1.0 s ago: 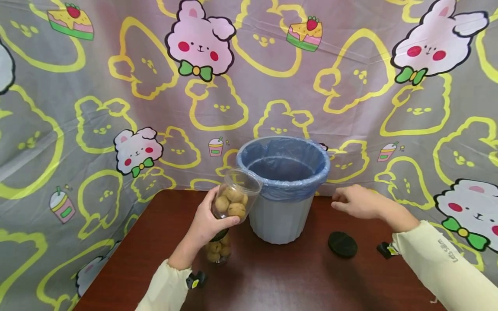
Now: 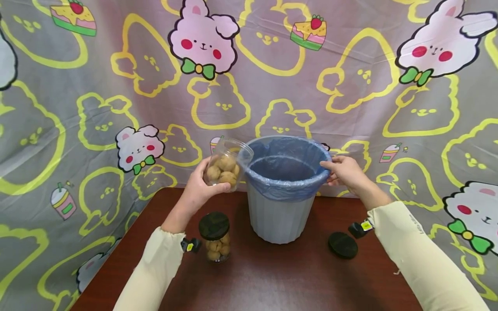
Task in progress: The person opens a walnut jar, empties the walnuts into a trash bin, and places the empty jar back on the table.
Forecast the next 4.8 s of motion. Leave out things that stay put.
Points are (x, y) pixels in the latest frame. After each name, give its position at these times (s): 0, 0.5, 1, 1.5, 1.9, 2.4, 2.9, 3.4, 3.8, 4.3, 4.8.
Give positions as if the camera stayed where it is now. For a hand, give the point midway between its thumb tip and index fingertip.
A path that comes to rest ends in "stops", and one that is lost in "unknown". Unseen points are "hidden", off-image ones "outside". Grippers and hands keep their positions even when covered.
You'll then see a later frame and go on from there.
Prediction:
clear plastic jar: (227, 164) (231, 155) (234, 153) (254, 150) (265, 159) (272, 162) (276, 166) (273, 164) (271, 159) (268, 157) (268, 155)
left hand: (223, 170) (225, 161) (230, 158) (246, 152) (257, 160) (265, 163) (269, 167) (266, 165) (264, 160) (262, 153) (261, 147)
right hand: (324, 162) (323, 165) (324, 169) stops

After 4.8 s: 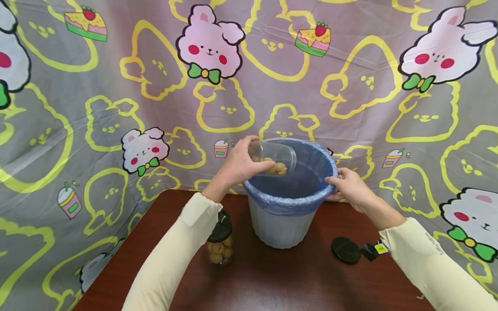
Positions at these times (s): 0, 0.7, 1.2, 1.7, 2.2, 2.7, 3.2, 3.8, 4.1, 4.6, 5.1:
clear plastic jar: (272, 158) (273, 155) (272, 155) (269, 149) (269, 148) (261, 148) (256, 147) (241, 141) (222, 145) (199, 153) (173, 173)
left hand: (266, 150) (265, 144) (265, 143) (264, 135) (266, 134) (251, 137) (248, 143) (232, 142) (216, 145) (191, 157) (173, 177)
right hand: (328, 176) (329, 175) (328, 174) (327, 172) (328, 172) (328, 170) (330, 168) (334, 171) (334, 175) (336, 180) (335, 192)

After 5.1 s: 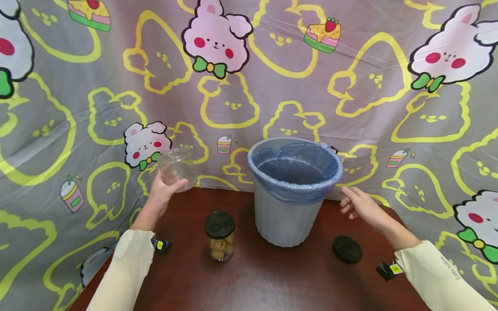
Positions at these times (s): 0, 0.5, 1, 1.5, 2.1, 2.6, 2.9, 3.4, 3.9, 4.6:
clear plastic jar: (177, 168) (182, 197) (196, 209) (200, 211) stops
left hand: (177, 173) (182, 201) (195, 215) (199, 220) (198, 222) (191, 238) (198, 244) (206, 248) (213, 243) (220, 248)
right hand: (341, 191) (326, 226) (312, 242) (305, 249) (297, 249) (284, 242) (270, 241) (247, 233) (231, 227) (223, 226)

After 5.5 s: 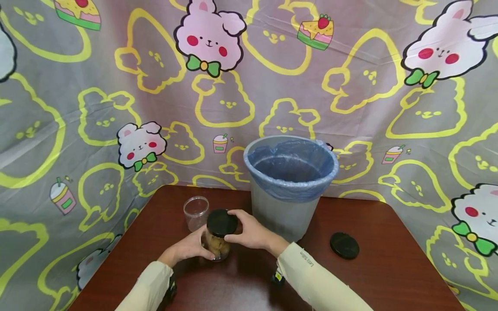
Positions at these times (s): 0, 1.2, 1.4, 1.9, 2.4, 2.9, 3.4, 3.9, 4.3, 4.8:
clear plastic jar: (218, 239) (250, 239) (256, 238) (269, 238) (276, 240) (277, 241) (278, 242) (277, 244) stops
black jar lid: (222, 223) (264, 226) (272, 226) (286, 225) (293, 227) (296, 229) (297, 229) (298, 232) (300, 235) (302, 230)
left hand: (217, 242) (244, 246) (250, 245) (262, 246) (269, 248) (270, 250) (270, 252) (270, 254) (273, 257) (276, 252)
right hand: (226, 225) (267, 229) (274, 228) (287, 225) (290, 228) (293, 230) (293, 231) (294, 234) (297, 238) (296, 229)

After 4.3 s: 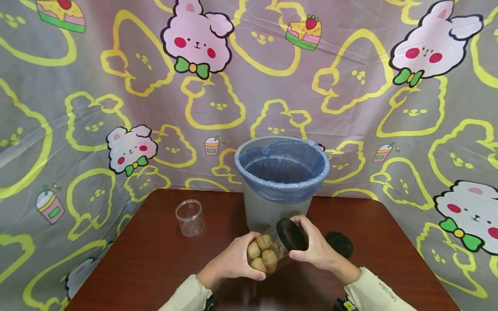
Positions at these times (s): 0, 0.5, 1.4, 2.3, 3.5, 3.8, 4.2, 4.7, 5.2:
clear plastic jar: (272, 248) (274, 246) (272, 244) (273, 245) (274, 243) (273, 238) stops
black jar lid: (293, 236) (294, 230) (290, 228) (292, 230) (295, 228) (293, 221) stops
left hand: (265, 258) (269, 254) (267, 252) (268, 254) (269, 250) stops
right hand: (289, 239) (288, 230) (286, 225) (288, 228) (291, 226) stops

